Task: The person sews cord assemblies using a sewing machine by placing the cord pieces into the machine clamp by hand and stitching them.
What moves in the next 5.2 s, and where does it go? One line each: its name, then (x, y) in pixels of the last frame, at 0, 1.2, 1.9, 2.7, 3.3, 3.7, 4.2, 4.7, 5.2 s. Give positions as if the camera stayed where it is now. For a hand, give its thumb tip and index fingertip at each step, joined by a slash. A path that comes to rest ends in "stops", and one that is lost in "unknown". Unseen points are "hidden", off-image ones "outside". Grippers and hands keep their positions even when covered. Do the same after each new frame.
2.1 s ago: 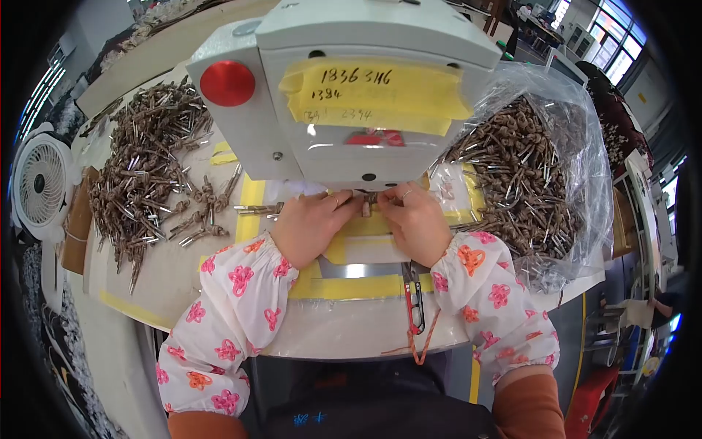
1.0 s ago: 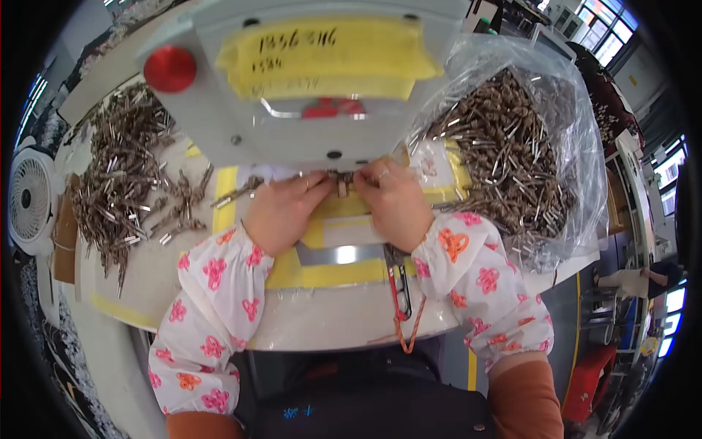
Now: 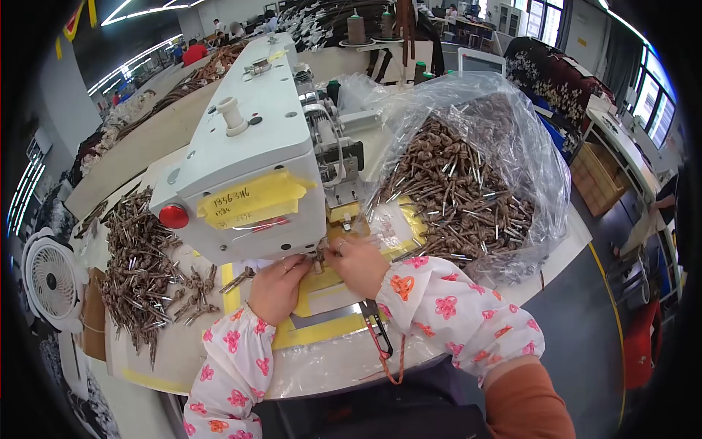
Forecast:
brown knotted cord with metal tips: (316, 258) (233, 275) stops
brown knotted cord with metal tips: hidden hidden (414, 217) (309, 263) (308, 258) stops
right hand: (338, 263)/(330, 252) (455, 157)/(463, 133) (427, 223)/(421, 219) (327, 270)/(326, 258) (328, 259)/(328, 252) (332, 263)/(323, 256) stops

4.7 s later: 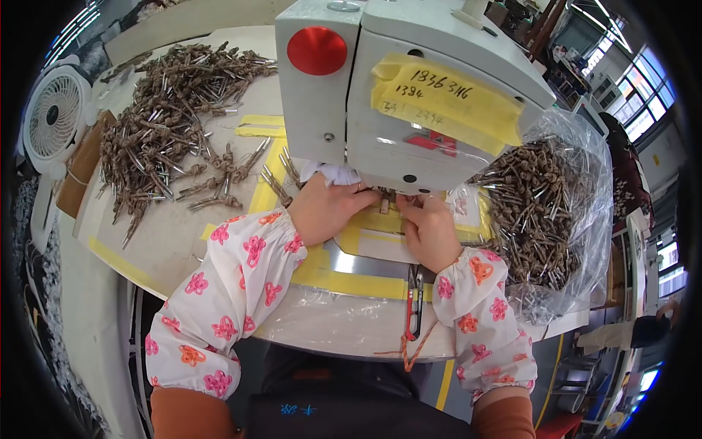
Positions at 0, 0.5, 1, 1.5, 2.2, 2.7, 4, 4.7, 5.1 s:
brown knotted cord with metal tips: (388, 196) (391, 196) (402, 201) (311, 190) (290, 185) stops
brown knotted cord with metal tips: hidden hidden hidden hidden hidden (502, 201) (389, 202) stops
left hand: (353, 204)/(372, 197) (352, 207)/(373, 199) (357, 207)/(378, 199) (277, 202)/(292, 192) (370, 210)/(378, 196) (369, 204)/(371, 196) (368, 205)/(381, 198) (353, 213)/(374, 203) (350, 211)/(375, 201)
right hand: (409, 221)/(398, 202) (408, 217)/(399, 201) (406, 218)/(401, 201) (389, 259)/(386, 254) unknown

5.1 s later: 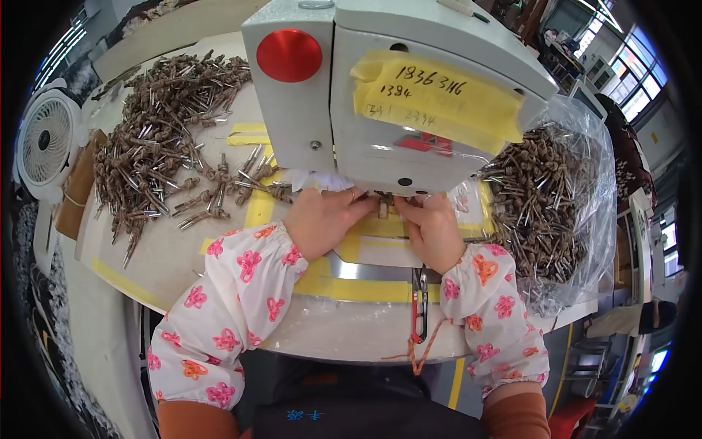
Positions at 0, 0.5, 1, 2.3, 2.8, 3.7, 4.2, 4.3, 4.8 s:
brown knotted cord with metal tips: (386, 199) (387, 201) (387, 195) (300, 188) hidden hidden hidden hidden hidden
brown knotted cord with metal tips: hidden hidden hidden hidden (536, 214) (386, 203) stops
left hand: (347, 214)/(371, 203) (347, 213)/(370, 200) (357, 211)/(375, 205) (265, 194)/(280, 181) (355, 212)/(366, 192) (367, 212)/(377, 195) (355, 211)/(371, 204) (354, 208)/(372, 202) (347, 204)/(370, 197)
right hand: (409, 218)/(397, 204) (405, 221)/(394, 203) (396, 214)/(391, 195) (502, 219)/(501, 213) (534, 214)/(537, 213) (408, 209)/(401, 201) (409, 222)/(399, 212) stops

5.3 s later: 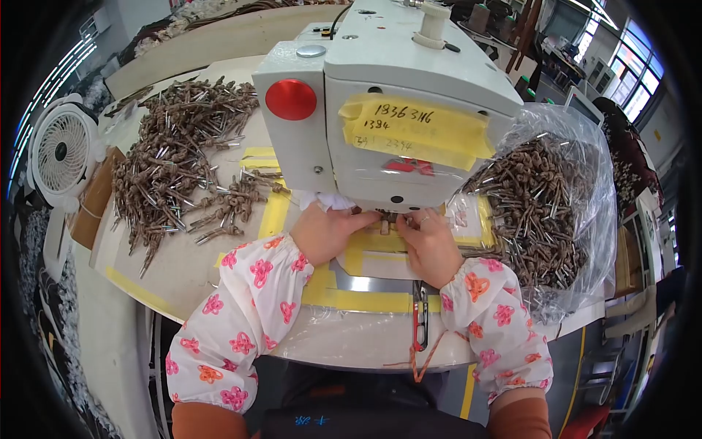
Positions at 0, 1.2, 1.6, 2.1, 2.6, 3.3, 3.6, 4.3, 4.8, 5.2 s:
brown knotted cord with metal tips: (388, 218) (381, 219) (322, 215) (297, 211) (272, 208) (272, 208) (272, 208) hidden hidden hidden
brown knotted cord with metal tips: hidden hidden hidden (427, 214) (390, 222) (390, 220) (388, 217) (378, 209) (377, 213) (381, 215)
left hand: (351, 226)/(372, 217) (349, 239)/(372, 224) (319, 231)/(326, 213) (353, 221)/(370, 213) (369, 230)/(375, 218) (357, 241)/(371, 231) (359, 224)/(374, 219) (352, 223)/(372, 218) (353, 223)/(379, 220) (351, 226)/(373, 219)
right hand: (411, 240)/(399, 224) (400, 232)/(401, 226) (491, 227)/(491, 226) (459, 237)/(458, 229) (408, 232)/(405, 221) (409, 227)/(401, 218) (414, 234)/(399, 220) (397, 232)/(393, 218) (401, 230)/(397, 215) (402, 234)/(396, 220)

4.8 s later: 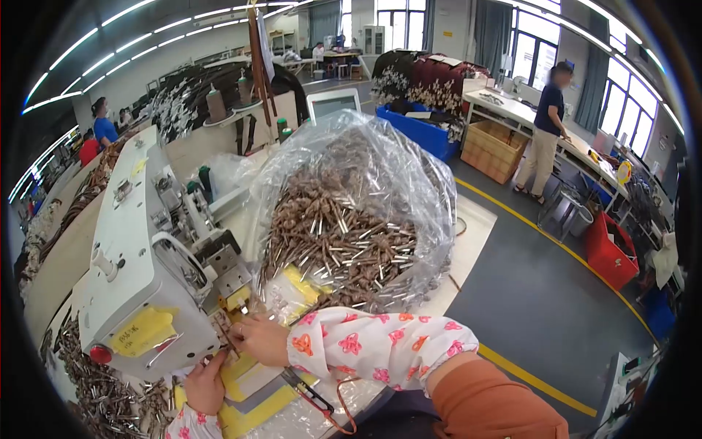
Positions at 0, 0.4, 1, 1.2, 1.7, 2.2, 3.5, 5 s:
brown knotted cord with metal tips: (229, 344) (233, 343) (204, 365) (192, 377) (174, 398) stops
brown knotted cord with metal tips: hidden hidden hidden (307, 296) (298, 323) (233, 352) (228, 348) (228, 346)
left hand: (214, 367)/(225, 353) (215, 370)/(223, 354) (196, 392)/(199, 376) (179, 401)/(179, 386) (216, 365)/(217, 353) (229, 368)/(224, 355) (220, 366)/(222, 351) (218, 369)/(220, 351)
right hand: (247, 345)/(236, 338) (250, 348)/(239, 341) (249, 352)/(247, 348) (312, 307)/(318, 298) (310, 318)/(299, 314) (243, 355)/(234, 345) (236, 345)/(225, 335) (252, 349)/(236, 339)

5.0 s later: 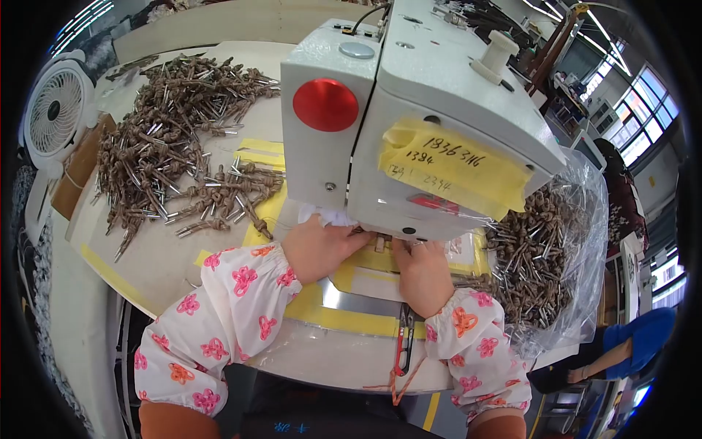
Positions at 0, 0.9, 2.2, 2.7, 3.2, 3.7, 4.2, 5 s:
brown knotted cord with metal tips: (384, 237) (381, 234) hidden (239, 203) stops
brown knotted cord with metal tips: hidden hidden hidden hidden hidden (546, 289) (425, 296) (383, 246)
right hand: (403, 262)/(399, 239) (386, 249)/(391, 235) unknown

